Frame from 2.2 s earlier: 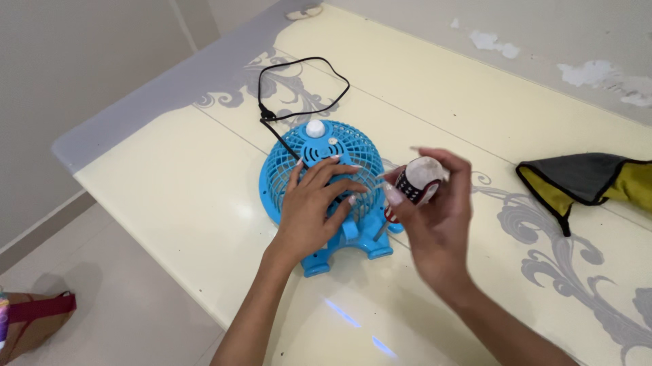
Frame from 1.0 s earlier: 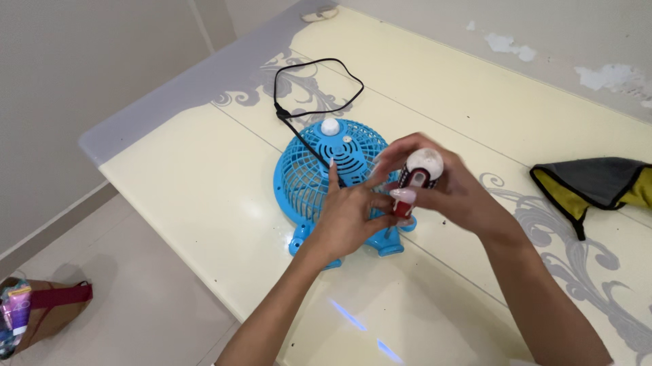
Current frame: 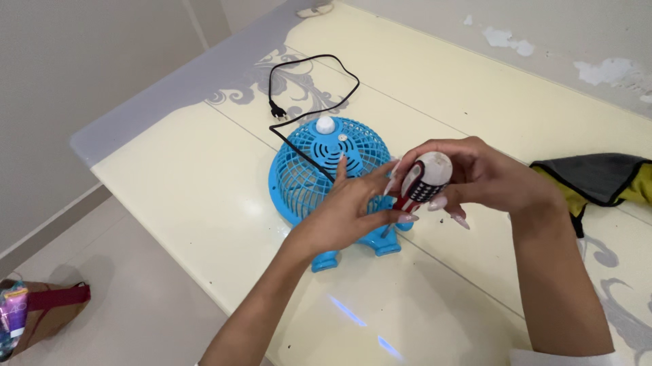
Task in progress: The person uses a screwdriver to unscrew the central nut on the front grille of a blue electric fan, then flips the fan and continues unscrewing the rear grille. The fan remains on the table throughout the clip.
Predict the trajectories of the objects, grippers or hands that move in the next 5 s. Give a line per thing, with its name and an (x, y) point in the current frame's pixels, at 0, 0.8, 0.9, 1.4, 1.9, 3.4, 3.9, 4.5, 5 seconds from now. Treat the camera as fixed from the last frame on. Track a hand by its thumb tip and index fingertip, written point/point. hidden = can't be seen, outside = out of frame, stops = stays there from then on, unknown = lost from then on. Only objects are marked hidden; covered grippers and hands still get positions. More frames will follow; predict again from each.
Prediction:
left hand: (405, 220)/(408, 200) (411, 227)/(396, 186) (401, 224)/(399, 182) (405, 221)/(398, 192) (413, 218)/(391, 191) (398, 218)/(402, 177) (414, 214)/(392, 175) (399, 220)/(398, 185) (410, 215)/(392, 196)
right hand: (436, 202)/(402, 172) (414, 201)/(419, 165) (425, 208)/(414, 167) (428, 204)/(406, 167) (403, 203)/(428, 165) (418, 204)/(398, 163) (407, 200)/(429, 151) (415, 210)/(402, 165) (406, 208)/(409, 154)

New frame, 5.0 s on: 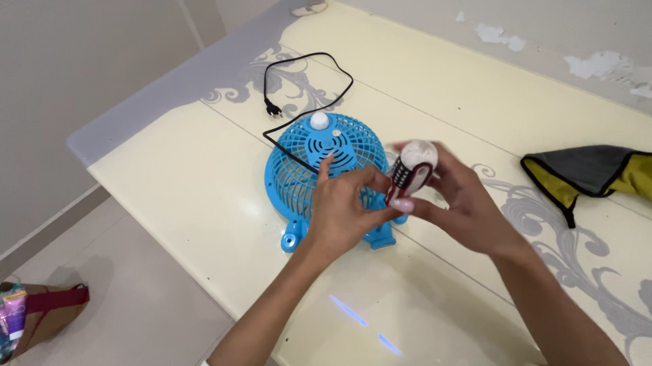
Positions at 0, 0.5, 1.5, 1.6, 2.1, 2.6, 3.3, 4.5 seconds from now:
left hand: (403, 211)/(386, 192) (405, 212)/(385, 182) (405, 210)/(383, 182) (404, 214)/(386, 175) (399, 210)/(393, 189) (408, 212)/(388, 175) (404, 208)/(385, 183) (406, 209)/(388, 185)
right hand: (398, 204)/(401, 150) (389, 193)/(417, 164) (385, 197)/(426, 153) (390, 195)/(419, 155) (412, 193)/(405, 152) (389, 196)/(414, 160) (399, 198)/(412, 151) (390, 201)/(420, 157)

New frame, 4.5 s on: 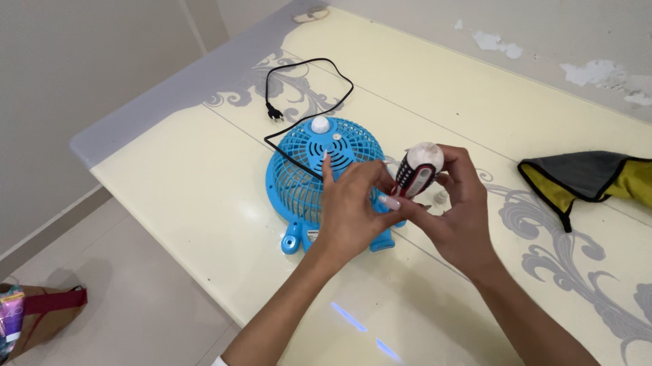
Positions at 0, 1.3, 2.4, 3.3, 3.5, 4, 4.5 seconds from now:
left hand: (407, 210)/(389, 186) (403, 215)/(395, 169) (397, 216)/(387, 173) (405, 221)/(395, 185) (396, 214)/(396, 189) (403, 201)/(385, 182) (395, 216)/(394, 186)
right hand: (391, 201)/(421, 159) (406, 194)/(422, 160) (399, 202)/(393, 160) (400, 202)/(406, 166) (410, 196)/(396, 160) (394, 197)/(422, 164) (412, 194)/(410, 156)

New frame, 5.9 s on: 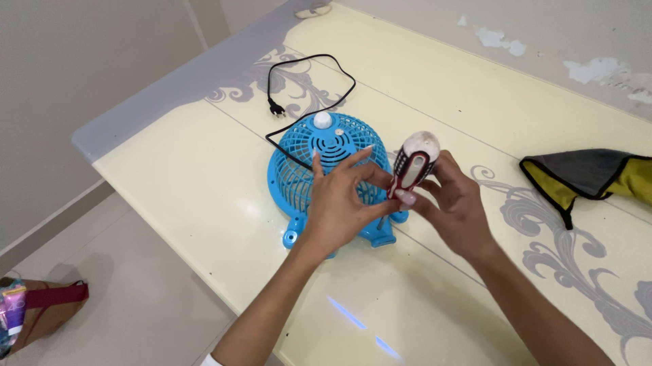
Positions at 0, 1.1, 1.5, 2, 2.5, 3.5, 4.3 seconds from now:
flag-patterned screwdriver: (406, 175) (404, 173) (416, 171) (468, 136) (469, 129) (520, 125) (511, 138)
small screw: hidden hidden hidden (380, 214) (370, 193) (424, 213) (424, 200)
left hand: (404, 207)/(388, 190) (402, 202)/(388, 186) (402, 214)/(388, 179) (367, 188)/(375, 176) (377, 219)/(370, 184) (415, 215)/(418, 211) (409, 201)/(424, 196)
right hand: (402, 195)/(405, 165) (399, 198)/(406, 176) (398, 189)/(408, 173) (446, 145)/(453, 126) (486, 120)/(464, 118) (501, 128)/(507, 121) (491, 142)/(498, 142)

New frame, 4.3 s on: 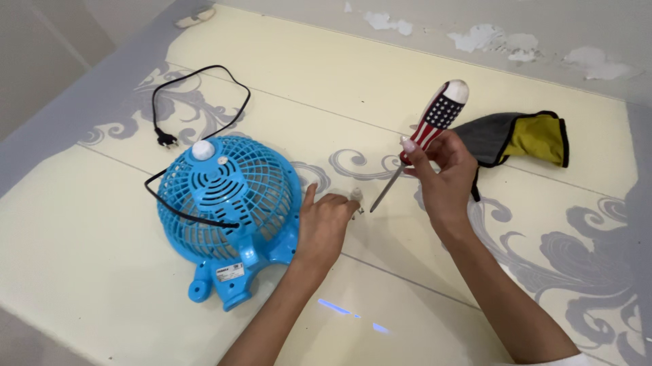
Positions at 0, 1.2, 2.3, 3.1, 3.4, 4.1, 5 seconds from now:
flag-patterned screwdriver: (426, 135) (366, 162) (335, 197) (330, 202) (335, 194) (331, 206) (325, 205)
blue electric fan with black cord: (230, 208) (246, 206) (239, 204) (237, 214) stops
left hand: (343, 212)/(357, 204) (257, 239)/(267, 187) (283, 226)/(276, 180) (326, 231)/(323, 222) (325, 232)/(322, 222) (320, 238)/(323, 226) (323, 239)/(323, 231)
right hand: (408, 143)/(415, 140) (348, 180)/(354, 160) (319, 225)/(327, 195) (318, 233)/(311, 189) (294, 178)/(316, 185) (308, 229)/(316, 209) (316, 224)/(309, 211)

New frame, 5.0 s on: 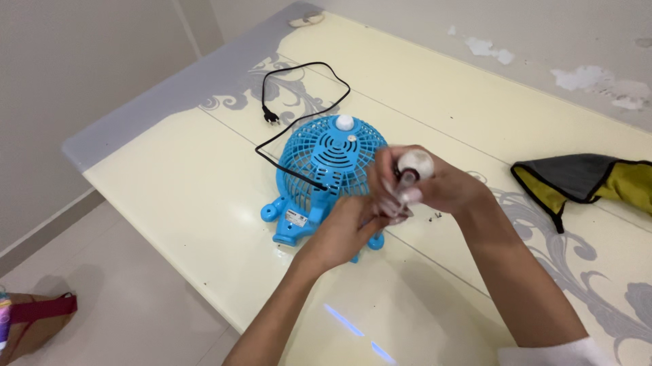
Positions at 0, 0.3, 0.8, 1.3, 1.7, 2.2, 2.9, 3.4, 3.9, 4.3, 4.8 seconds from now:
left hand: (390, 222)/(389, 216) (389, 220)/(394, 208) (389, 222)/(382, 201) (390, 208)/(385, 192) (397, 215)/(373, 192) (393, 216)/(388, 202) (398, 217)/(396, 192) (394, 212)/(391, 184) (396, 222)/(389, 193) (396, 219)/(395, 196) (397, 219)/(386, 183)
right hand: (405, 195)/(395, 187) (403, 183)/(399, 161) (384, 172)/(392, 178) (384, 179)/(397, 153) (380, 195)/(415, 170) (406, 203)/(394, 165) (401, 205)/(393, 167) (395, 206)/(398, 158) (394, 208)/(397, 165) (406, 209)/(378, 166) (380, 203)/(395, 156)

